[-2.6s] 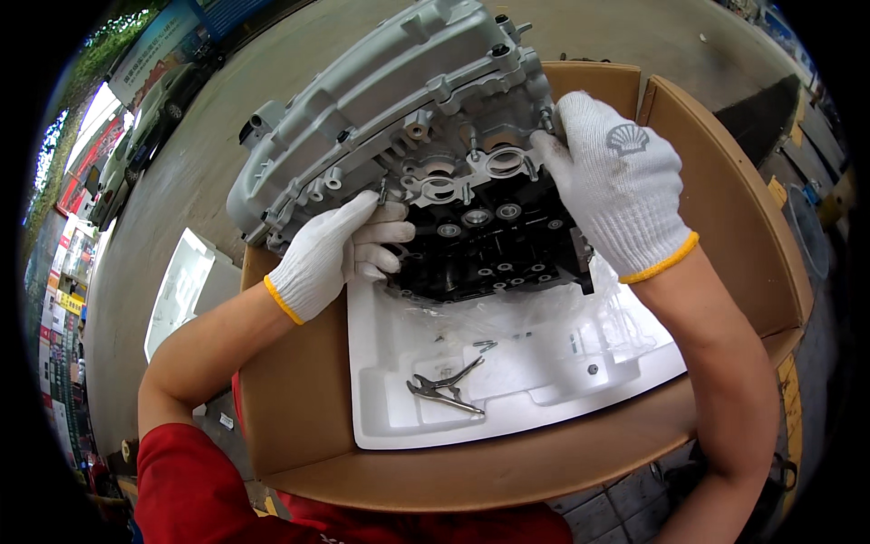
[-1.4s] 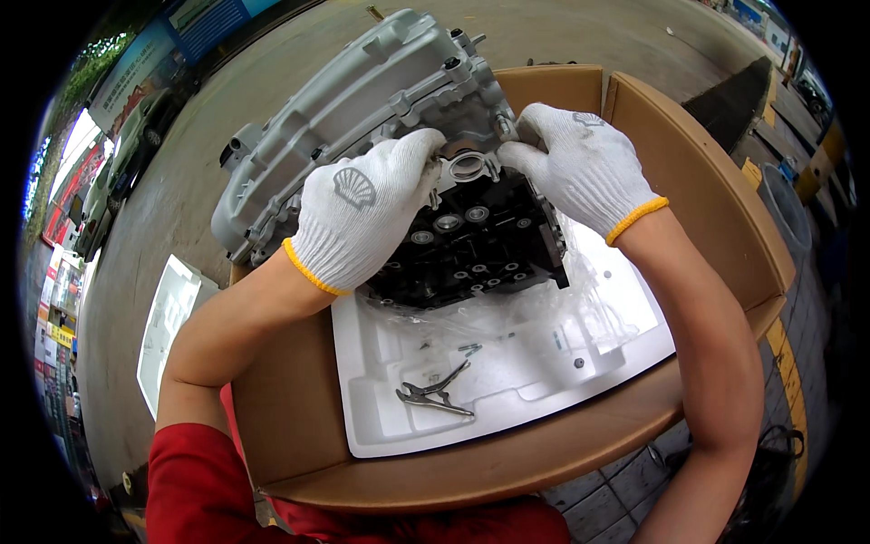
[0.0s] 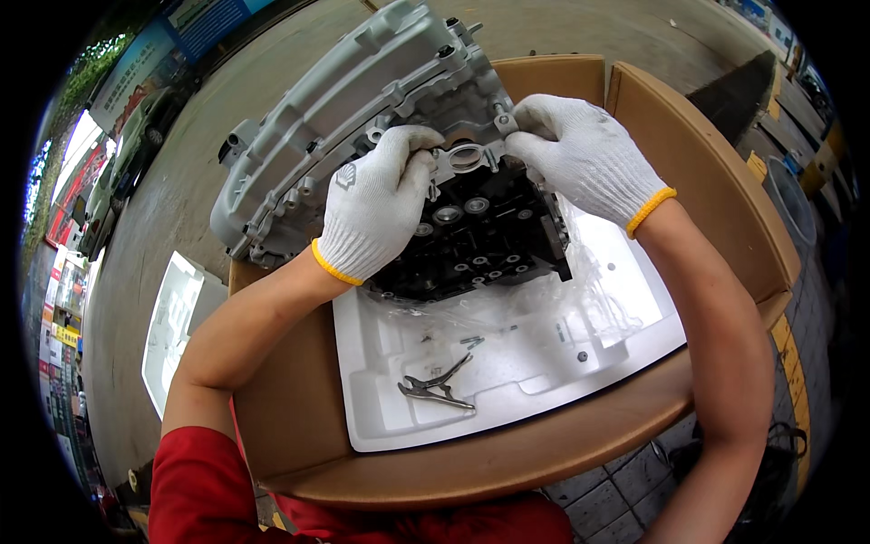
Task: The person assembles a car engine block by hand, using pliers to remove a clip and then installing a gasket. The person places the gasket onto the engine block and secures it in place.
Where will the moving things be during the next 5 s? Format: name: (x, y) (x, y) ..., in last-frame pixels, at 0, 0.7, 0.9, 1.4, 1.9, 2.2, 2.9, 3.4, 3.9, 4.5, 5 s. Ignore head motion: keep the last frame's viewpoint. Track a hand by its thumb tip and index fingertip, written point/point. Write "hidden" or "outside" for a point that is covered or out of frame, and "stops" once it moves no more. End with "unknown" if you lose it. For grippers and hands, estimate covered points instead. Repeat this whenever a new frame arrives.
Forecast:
silver metal manifold gasket: (454, 163) (451, 160) (452, 162) (462, 161) (497, 148) (495, 153) (421, 173) (395, 189) stops
left hand: (424, 159)/(432, 146) (427, 153)/(435, 140) (426, 150)/(435, 135) (433, 161)/(444, 144) (483, 118)/(469, 113) (484, 123)/(468, 115) (381, 239)/(387, 208) (361, 289)/(376, 249) (344, 319)/(352, 269) (336, 317)/(329, 286) (327, 272)/(326, 254)
right hand: (513, 134)/(519, 131) (504, 131)/(524, 127) (505, 130)/(523, 122) (510, 127)/(524, 119) (527, 109)/(532, 108) (521, 128)/(529, 117) (488, 146)/(524, 105) (474, 144)/(521, 94) (475, 137)/(521, 96) (481, 139)/(516, 93) (487, 141)/(519, 95)

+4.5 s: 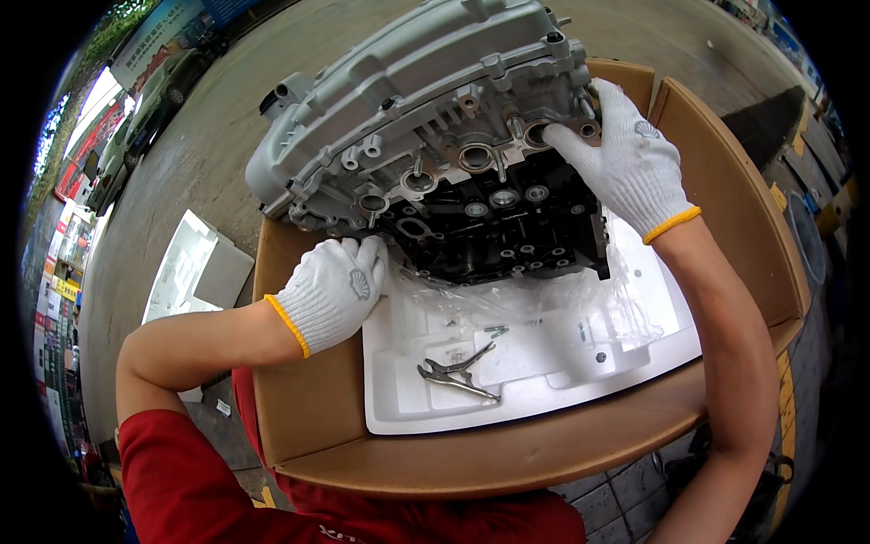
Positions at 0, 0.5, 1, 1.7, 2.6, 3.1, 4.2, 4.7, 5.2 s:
silver metal manifold gasket: (449, 170) (447, 168) (449, 166) (455, 166) (470, 187) (478, 184) (473, 184) (492, 180) (493, 176)
left hand: (368, 291)/(366, 258) (362, 243)/(363, 225) (370, 237)/(367, 229) (366, 332)/(362, 316) (306, 365)/(313, 348) (295, 376)/(297, 355) (302, 386)/(304, 356) (305, 375)/(295, 350) (311, 360)/(306, 345)
right hand: (552, 130)/(586, 92) (557, 132)/(588, 95) (557, 128)/(590, 98) (617, 84)/(645, 82) (404, 223)/(422, 234) (416, 226)/(435, 246) (409, 238)/(434, 225) (411, 234)/(421, 227) (406, 224)/(429, 211)

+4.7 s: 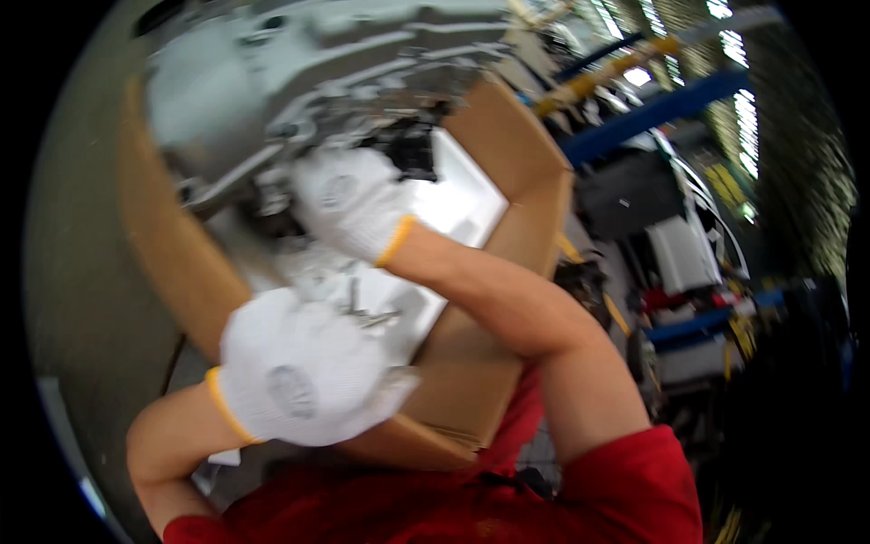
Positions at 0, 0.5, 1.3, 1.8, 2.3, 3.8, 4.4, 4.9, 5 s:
silver metal manifold gasket: (374, 125) (362, 123) (354, 122) (346, 139) (346, 139) (355, 131) (335, 129) (352, 125) (356, 124)
left hand: (389, 375)/(360, 363) (354, 370)/(341, 359) (354, 370)/(344, 362) (382, 374)/(370, 355) (369, 374)/(362, 357) (356, 376)/(355, 363) (374, 368)/(350, 355) (403, 356)/(360, 307) (379, 354)/(358, 299)
right hand: (307, 195)/(313, 186) (294, 188)/(313, 168) (294, 178)/(319, 164) (292, 178)/(300, 200) (304, 175)/(297, 183) (342, 140)/(354, 154) (399, 113)/(408, 125) (418, 112)/(423, 130) (404, 122)/(415, 144)

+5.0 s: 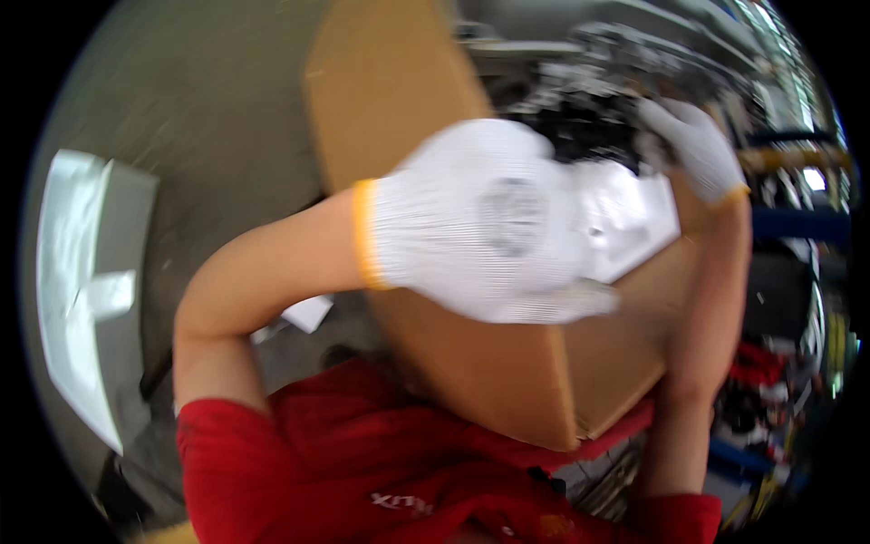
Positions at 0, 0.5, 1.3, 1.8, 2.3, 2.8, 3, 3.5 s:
silver metal manifold gasket: (605, 81) (624, 87) stops
left hand: (572, 300)/(578, 237) (476, 277)/(482, 255) (465, 268)/(484, 246) (466, 269)/(485, 249) (486, 275)/(493, 260) (475, 307)/(485, 262) (493, 330)/(486, 264) (508, 322)/(487, 256)
right hand: (645, 104)/(644, 128) (602, 131)/(603, 150) (587, 134)/(594, 152) (586, 136)/(591, 155) (586, 137)/(588, 151) (688, 186)/(691, 184) (679, 238)/(682, 238) (672, 228)/(674, 224)

